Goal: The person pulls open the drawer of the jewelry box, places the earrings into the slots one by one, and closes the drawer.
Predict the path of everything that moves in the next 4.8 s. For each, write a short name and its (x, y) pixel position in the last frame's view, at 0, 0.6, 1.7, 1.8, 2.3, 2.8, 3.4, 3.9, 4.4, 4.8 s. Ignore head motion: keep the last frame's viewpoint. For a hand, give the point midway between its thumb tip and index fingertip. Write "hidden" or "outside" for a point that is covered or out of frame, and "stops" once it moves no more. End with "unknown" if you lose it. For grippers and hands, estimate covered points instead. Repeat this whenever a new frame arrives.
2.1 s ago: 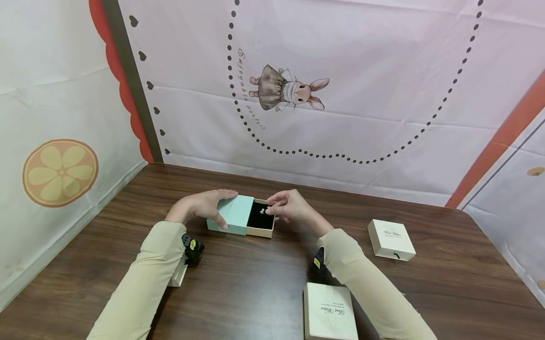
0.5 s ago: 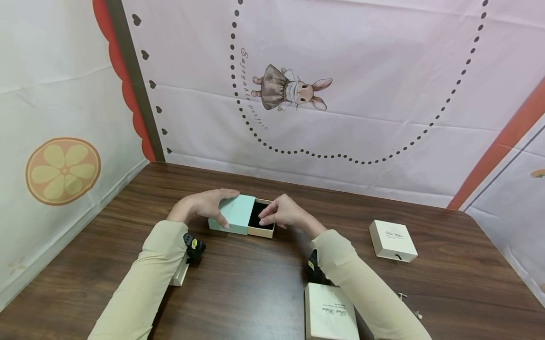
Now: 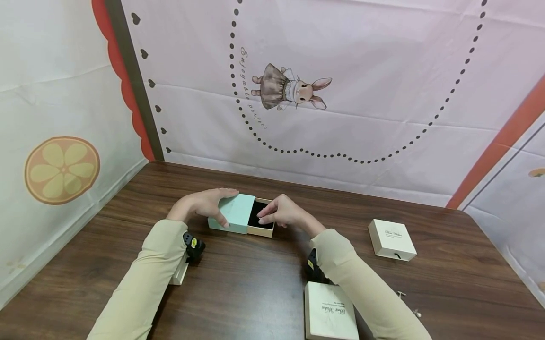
right hand: (255, 221) (256, 221) (275, 213) (274, 214) (271, 213) (268, 212) (264, 212) (261, 211) (257, 211) (253, 210)

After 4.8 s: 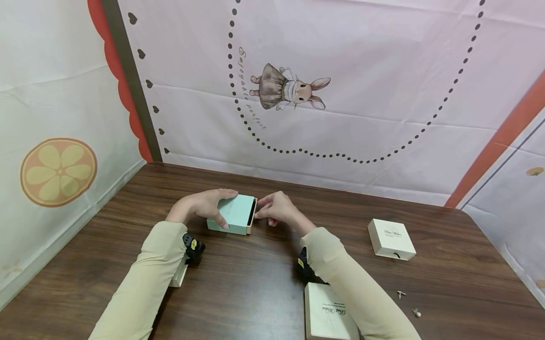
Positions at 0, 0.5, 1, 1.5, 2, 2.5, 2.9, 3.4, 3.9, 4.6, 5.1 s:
left hand: (229, 210) (229, 210) (229, 210) (230, 210) (255, 207) (300, 205) (329, 210) (365, 216) (387, 224) (386, 233) (384, 234)
right hand: (252, 211) (250, 211) (249, 210) (251, 210) (280, 206) (321, 206) (347, 211) (381, 227) (403, 248) (398, 261) (397, 261)

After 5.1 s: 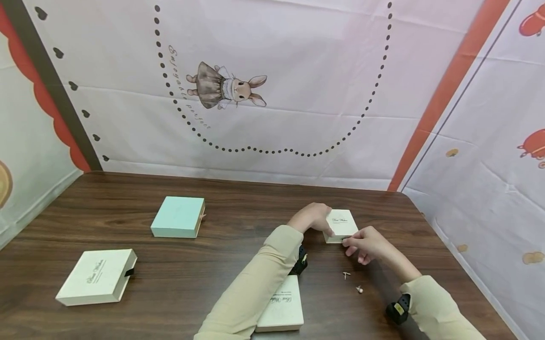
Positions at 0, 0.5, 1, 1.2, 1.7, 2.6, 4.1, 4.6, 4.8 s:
right hand: (341, 246) (345, 253) (347, 259) (347, 261) (349, 267) (350, 272) (355, 280) (359, 289) (358, 289)

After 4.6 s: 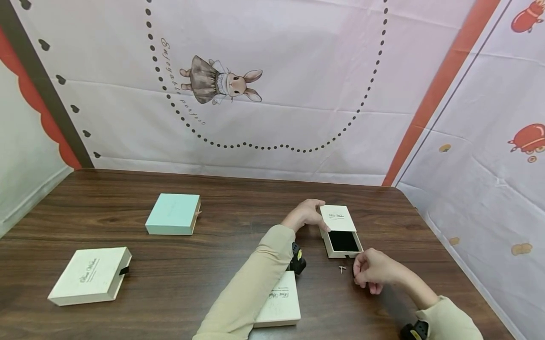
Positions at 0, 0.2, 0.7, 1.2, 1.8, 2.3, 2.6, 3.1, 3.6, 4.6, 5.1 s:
pearl stud earring: (356, 281) (355, 281) (354, 275) (356, 264) (353, 250) (352, 244) stops
right hand: (355, 283) (354, 283) (350, 279) (352, 267) (350, 252) (349, 248) (347, 245) stops

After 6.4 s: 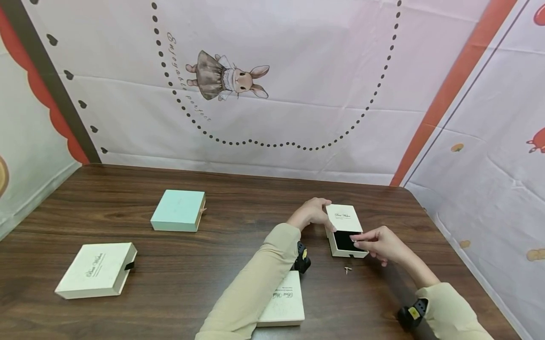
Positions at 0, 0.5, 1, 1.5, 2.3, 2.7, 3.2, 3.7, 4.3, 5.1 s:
pearl stud earring: (347, 269) (347, 269) (347, 269) (347, 269) (348, 273) (350, 275) (352, 272) (354, 267) (358, 256) (355, 245)
right hand: (350, 243) (355, 244) (357, 258) (351, 266) (347, 276) (348, 275) (352, 275) (349, 270) (351, 260) (350, 246)

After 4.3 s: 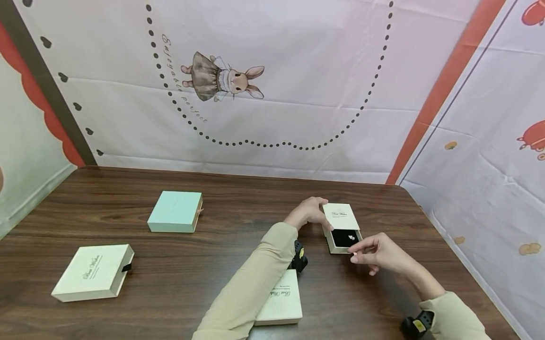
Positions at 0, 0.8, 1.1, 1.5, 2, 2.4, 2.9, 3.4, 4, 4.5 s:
pearl stud earring: (354, 254) (351, 243) (347, 240) (345, 238) (341, 236) (339, 234) (340, 236) stops
right hand: (347, 258) (347, 244) (344, 240) (339, 237) (337, 238) (336, 237) (335, 238) (335, 240) (338, 238) (357, 237)

